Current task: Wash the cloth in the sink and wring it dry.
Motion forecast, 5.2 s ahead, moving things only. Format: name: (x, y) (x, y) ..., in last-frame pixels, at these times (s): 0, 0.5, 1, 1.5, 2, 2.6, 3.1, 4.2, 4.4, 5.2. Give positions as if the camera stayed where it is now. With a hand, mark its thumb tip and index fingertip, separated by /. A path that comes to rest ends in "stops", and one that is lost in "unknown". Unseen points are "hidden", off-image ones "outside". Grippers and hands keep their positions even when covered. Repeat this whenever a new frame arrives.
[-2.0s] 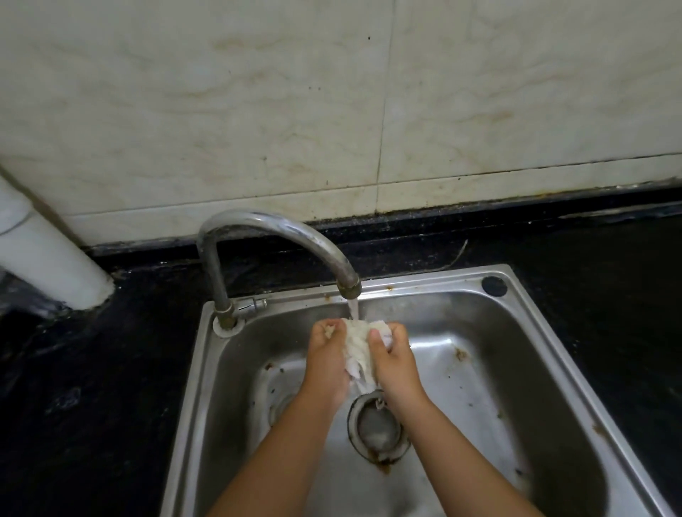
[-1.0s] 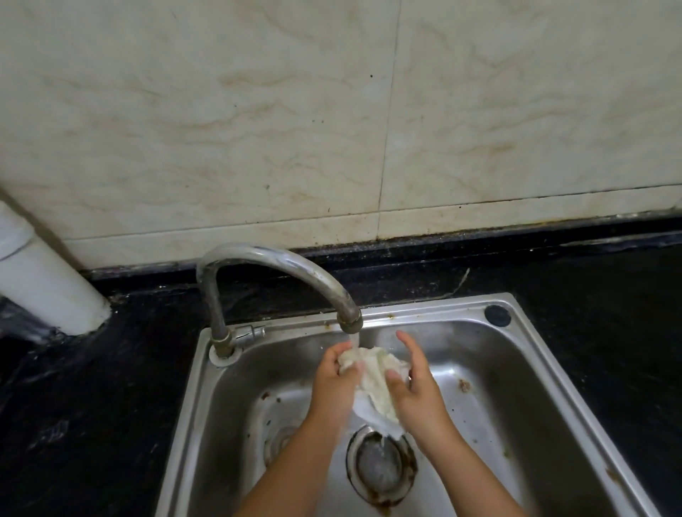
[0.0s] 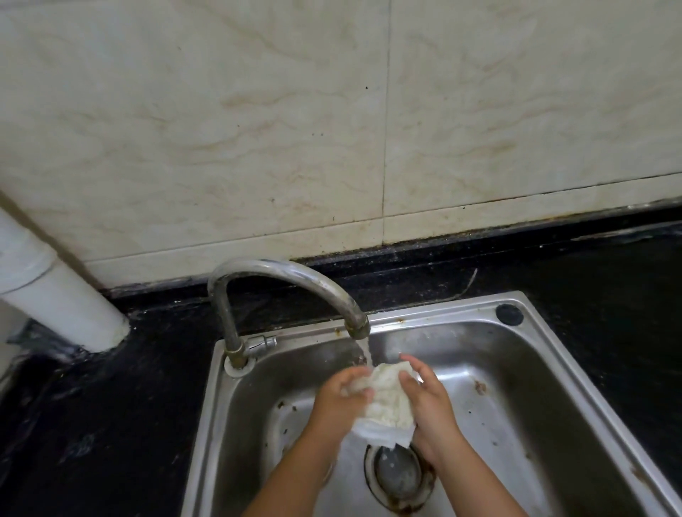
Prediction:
small white cloth: (385, 403) (376, 387) (390, 392) (390, 405) (373, 409) (361, 370) (375, 376) (356, 396) (358, 398) (355, 389)
left hand: (374, 388)/(373, 369) (357, 364)/(363, 368) (359, 361)/(367, 365) (369, 372)/(379, 366) (360, 364)/(370, 372) (350, 352)/(364, 360) (359, 359)/(354, 352) (347, 401)/(356, 356) (346, 405)/(353, 361) (338, 395)/(342, 350)
right hand: (396, 375)/(391, 360) (377, 367)/(383, 349) (393, 387)/(399, 373) (401, 388)/(403, 372) (368, 376)/(367, 386) (360, 357)/(361, 377) (385, 361)/(392, 344) (369, 380)/(361, 365) (371, 381)/(369, 382) (402, 362)/(396, 372)

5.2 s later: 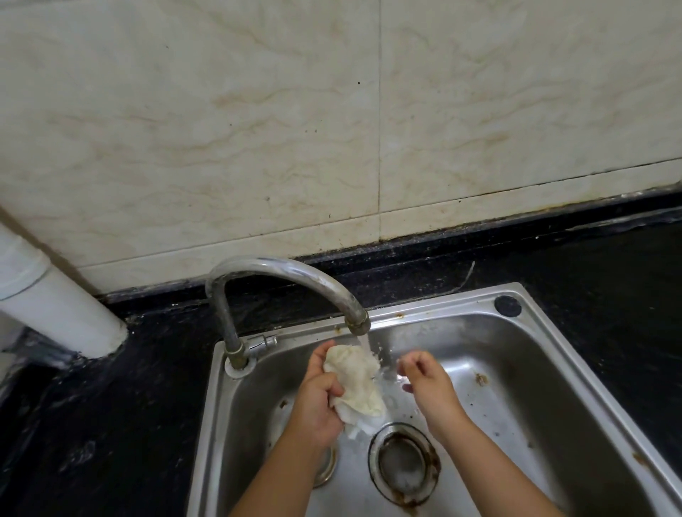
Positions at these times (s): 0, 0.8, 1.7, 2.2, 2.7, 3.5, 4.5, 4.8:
small white cloth: (357, 386) (362, 380) (366, 362) (358, 373) (370, 373) (373, 382) (382, 372) (376, 371)
left hand: (340, 392)/(343, 347) (343, 360)/(347, 339) (355, 343)/(373, 356) (339, 336)/(352, 344) (356, 347)/(352, 347) (350, 357)/(350, 344) (390, 382)/(365, 350) (376, 381)/(354, 338)
right hand: (403, 357)/(398, 367) (381, 371)/(371, 358) (358, 367)/(355, 387) (358, 364)/(360, 381) (381, 345)/(389, 349) (388, 358)/(389, 361) (389, 370)/(398, 354) (386, 373)/(384, 357)

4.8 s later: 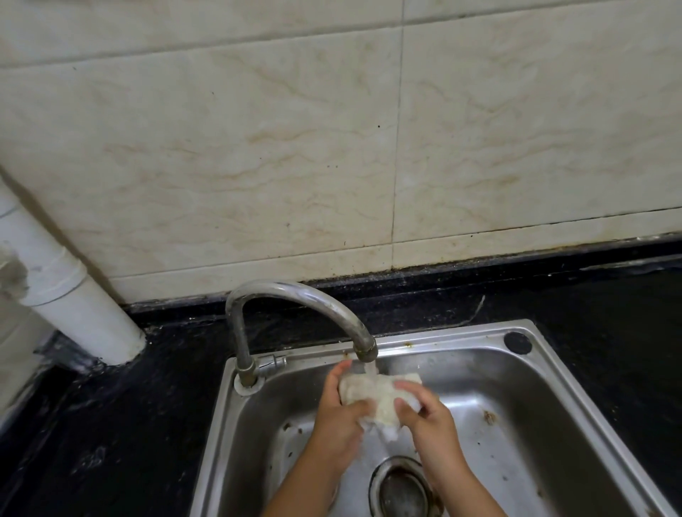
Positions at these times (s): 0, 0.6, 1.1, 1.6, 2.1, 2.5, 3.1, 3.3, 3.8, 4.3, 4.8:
small white cloth: (382, 400) (371, 382) (366, 390) (380, 414) (377, 418) (385, 427) (389, 416) (393, 407) (366, 394) (366, 397) (362, 406)
left hand: (381, 410)/(361, 365) (366, 392)/(348, 357) (362, 395)/(352, 351) (379, 407)/(368, 384) (358, 416)/(360, 388) (367, 434)/(366, 397) (368, 393)/(369, 383) (376, 384)/(372, 367) (362, 380)/(348, 352) (359, 380)/(349, 355) (355, 381)/(351, 361)
right hand: (391, 403)/(390, 386) (374, 399)/(368, 392) (400, 416)/(394, 402) (392, 402)/(388, 402) (389, 409)/(387, 416) (419, 404)/(405, 406) (407, 390)/(402, 382) (411, 383)/(412, 368) (370, 411)/(374, 412) (389, 406)/(384, 412) (383, 394)/(382, 392)

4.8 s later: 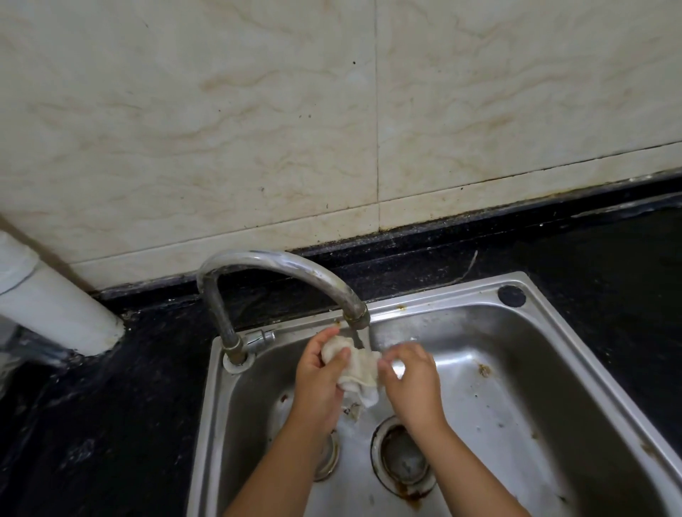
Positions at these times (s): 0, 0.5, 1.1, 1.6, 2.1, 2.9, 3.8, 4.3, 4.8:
small white cloth: (357, 373) (368, 363) (377, 378) (379, 387) (374, 388) (376, 379) (375, 366) (370, 374) (371, 364)
left hand: (349, 349)/(342, 328) (347, 342)/(335, 325) (359, 341)/(358, 344) (362, 354)/(361, 350) (356, 357)/(356, 352) (353, 343)/(357, 346) (345, 326)/(359, 337) (343, 333)/(370, 342) (283, 348)/(280, 342)
right hand: (378, 358)/(377, 357) (383, 350)/(379, 339) (387, 342)/(392, 349) (387, 344)/(382, 359) (387, 345)/(383, 360) (391, 340)/(395, 356) (397, 323)/(395, 343) (380, 328)/(382, 342) (362, 335)/(360, 339)

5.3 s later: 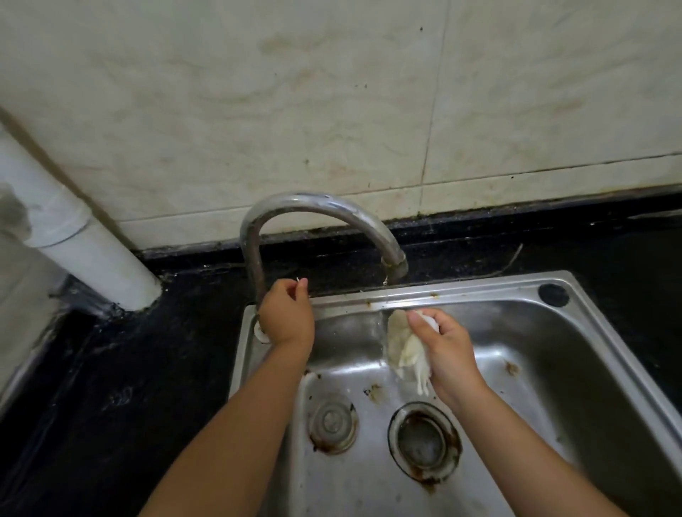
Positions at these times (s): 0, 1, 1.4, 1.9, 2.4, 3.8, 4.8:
small white cloth: (408, 346) (504, 413) (619, 432) outside outside outside (669, 468)
chrome faucet handle: (296, 288) (305, 300) stops
left hand: (295, 276)/(293, 285) (489, 408)/(479, 360) (596, 432)/(586, 358) outside outside/(662, 390) outside (630, 459)/(594, 467)
right hand: (404, 313)/(403, 317) (516, 397)/(536, 407) outside/(642, 394) outside outside outside outside

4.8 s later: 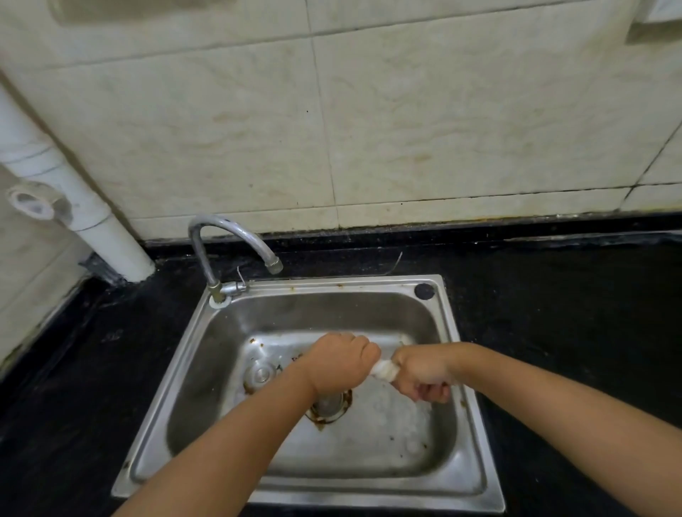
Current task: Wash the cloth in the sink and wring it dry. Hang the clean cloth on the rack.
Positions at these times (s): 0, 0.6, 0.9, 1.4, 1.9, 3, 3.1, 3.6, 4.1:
small white cloth: (385, 371) (353, 325) (318, 269) (246, 144) (202, 135) (252, 259) (251, 257) (232, 299) (233, 303)
left hand: (362, 363)/(352, 372) (349, 339)/(337, 319) (306, 279)/(300, 264) (237, 167)/(231, 145) (179, 135)/(185, 150) (237, 252)/(233, 228) (239, 249)/(226, 243) (235, 279)/(205, 261) (220, 279)/(204, 270)
right hand: (414, 395)/(407, 381) (369, 341)/(368, 300) (344, 274)/(338, 255) (281, 143)/(269, 120) (246, 117)/(215, 99) (274, 262)/(271, 257) (277, 260)/(276, 259) (232, 284)/(235, 264) (245, 254)/(241, 241)

